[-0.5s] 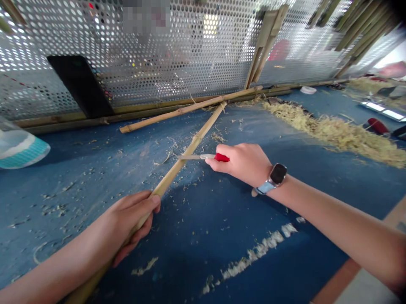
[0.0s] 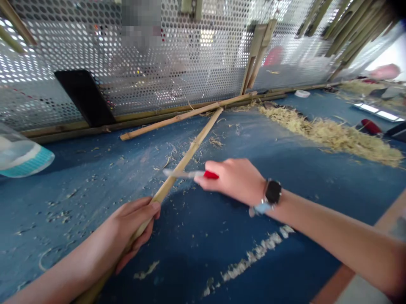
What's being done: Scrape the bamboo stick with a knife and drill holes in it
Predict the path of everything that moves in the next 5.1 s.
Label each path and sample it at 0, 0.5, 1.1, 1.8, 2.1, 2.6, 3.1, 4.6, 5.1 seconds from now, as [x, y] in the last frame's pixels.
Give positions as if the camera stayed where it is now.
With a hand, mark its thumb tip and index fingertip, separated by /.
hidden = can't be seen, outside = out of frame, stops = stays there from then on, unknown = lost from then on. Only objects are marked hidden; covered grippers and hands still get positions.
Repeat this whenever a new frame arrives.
red-handled knife: [200, 175] [203, 173] [211, 155] [207, 170] [210, 166] [237, 130] [212, 160] [222, 149] [203, 181]
left hand: [160, 197]/[151, 224] [164, 199]/[152, 226] [164, 202]/[147, 232] [162, 200]/[153, 225] [163, 200]/[147, 233] [164, 201]/[154, 225] [176, 208]/[157, 223] [172, 206]/[150, 234] [170, 210]/[150, 230]
right hand: [199, 172]/[218, 175] [198, 174]/[218, 178] [202, 166]/[220, 172] [204, 169]/[222, 172] [205, 169]/[223, 172] [230, 132]/[244, 143] [204, 170]/[223, 177] [209, 161]/[228, 168] [199, 179]/[221, 182]

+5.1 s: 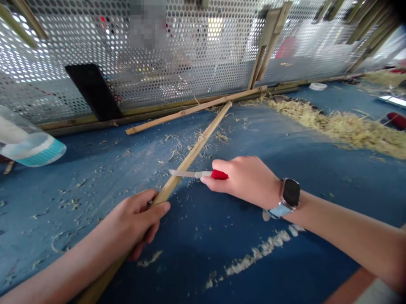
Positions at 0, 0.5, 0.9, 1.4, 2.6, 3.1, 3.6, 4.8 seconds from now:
red-handled knife: [208, 175] [221, 153] [224, 154] [227, 151] [215, 166] [223, 154] [223, 151] [218, 157]
left hand: [175, 202]/[155, 220] [172, 195]/[164, 203] [176, 205]/[162, 209] [174, 207]/[163, 211] [174, 193]/[156, 219] [167, 187]/[160, 223] [172, 192]/[155, 223] [170, 191]/[155, 215]
right hand: [205, 173]/[227, 176] [211, 159]/[235, 167] [210, 161]/[238, 170] [214, 159]/[241, 169] [213, 159]/[238, 165] [215, 152]/[240, 159] [213, 156]/[240, 162] [210, 158]/[237, 164]

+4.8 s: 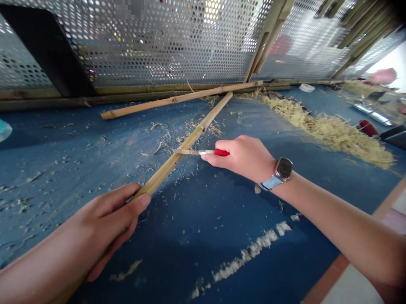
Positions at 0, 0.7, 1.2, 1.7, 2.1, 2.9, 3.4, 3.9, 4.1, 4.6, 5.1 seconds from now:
red-handled knife: [211, 152] [207, 161] [220, 140] [220, 136] [207, 153] [226, 137] [213, 151] [224, 136] [210, 151] [218, 143] [206, 157]
left hand: [154, 191]/[134, 217] [154, 198]/[131, 229] unknown
right hand: [202, 153]/[230, 160] [199, 160]/[228, 164] [206, 146]/[232, 157] [206, 143]/[232, 154] [196, 154]/[227, 162] [207, 145]/[235, 157] [204, 151]/[231, 159] [215, 139]/[237, 149] [203, 151]/[229, 160] [208, 146]/[232, 156] [204, 151]/[229, 160]

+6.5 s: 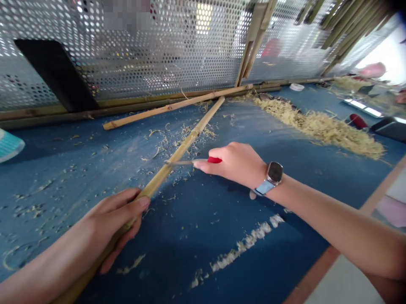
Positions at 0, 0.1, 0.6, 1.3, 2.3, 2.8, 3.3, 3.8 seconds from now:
yellow-green bamboo stick: [154, 184] [154, 184] [153, 188] [155, 187] [154, 181] [156, 196] [144, 201] [133, 206]
red-handled knife: [204, 160] [205, 161] [199, 171] [220, 139] [208, 148] [244, 116] [235, 126] [215, 136]
left hand: [154, 191]/[133, 226] [154, 191]/[134, 225] [152, 195]/[132, 229] [153, 195]/[131, 233] [148, 192]/[131, 230] [150, 223]/[127, 237] unknown
right hand: [190, 168]/[221, 173] [193, 164]/[222, 170] [195, 164]/[222, 167] [204, 148]/[230, 158] [204, 147]/[229, 156] [234, 116]/[249, 134] [228, 126]/[239, 139] [209, 138]/[220, 143]

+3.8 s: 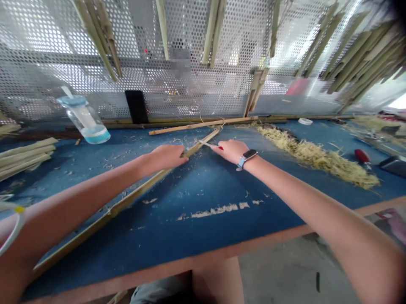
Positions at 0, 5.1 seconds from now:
yellow-green bamboo stick: [155, 178] [157, 197]
red-handled knife: [216, 147] [200, 166]
left hand: [188, 162]/[181, 158] [154, 206]/[168, 187]
right hand: [211, 147]/[221, 153] [193, 167]/[211, 166]

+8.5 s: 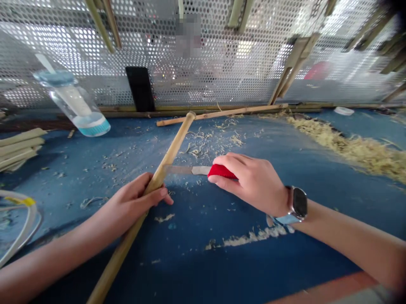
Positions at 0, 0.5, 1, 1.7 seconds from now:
yellow-green bamboo stick: [143, 207] [152, 218] [148, 211] [151, 181]
red-handled knife: [204, 171] [205, 177] [259, 129] [276, 127]
left hand: [168, 187]/[166, 200] [172, 192]/[172, 189] [169, 180]/[171, 183] [171, 207]/[174, 202]
right hand: [207, 179]/[211, 168] [208, 176]/[215, 173] [255, 135]/[263, 135] [265, 124]/[263, 127]

